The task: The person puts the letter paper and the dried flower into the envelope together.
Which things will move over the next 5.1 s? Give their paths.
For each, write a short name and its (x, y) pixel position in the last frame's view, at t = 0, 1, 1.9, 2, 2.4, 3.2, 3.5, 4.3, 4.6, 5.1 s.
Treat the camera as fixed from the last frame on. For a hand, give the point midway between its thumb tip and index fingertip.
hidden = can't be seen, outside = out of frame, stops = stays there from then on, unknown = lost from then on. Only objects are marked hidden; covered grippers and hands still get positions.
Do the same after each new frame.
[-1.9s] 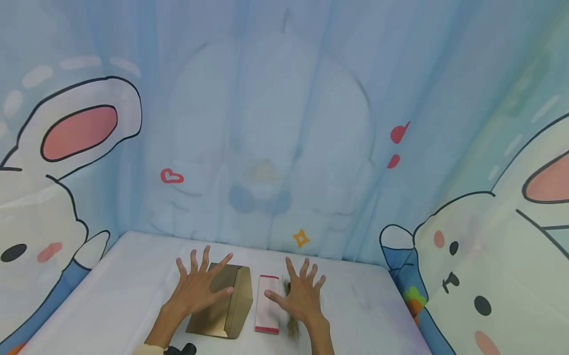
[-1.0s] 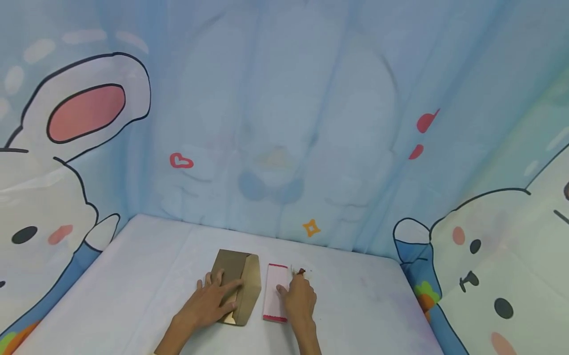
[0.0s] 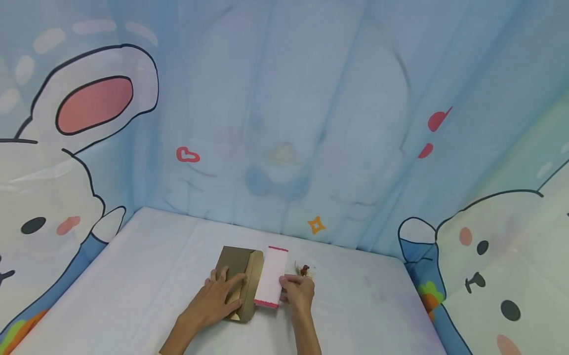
white letter paper with red edges: (271, 277) (255, 284) (251, 282) (251, 282) (250, 282) (246, 281) (246, 280) (246, 274) (246, 272) hidden
right hand: (299, 274) (282, 278) (276, 277) (275, 277) (273, 277) (268, 277) (267, 277) (263, 277) stops

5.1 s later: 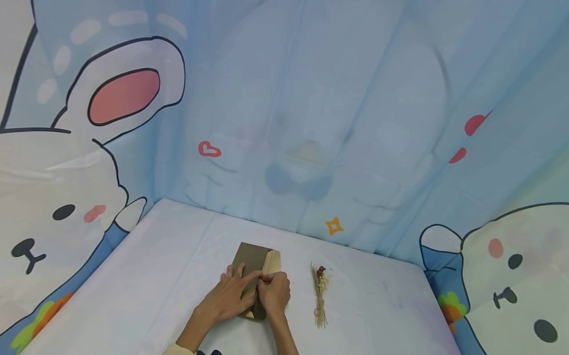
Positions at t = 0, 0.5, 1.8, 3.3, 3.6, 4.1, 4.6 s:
small dried flower bouquet: (320, 294) (320, 294) (321, 289) (302, 288) (296, 287) (284, 286) (276, 285)
right hand: (277, 276) (297, 271) (340, 290) (322, 281) (316, 279) (305, 277) (297, 276)

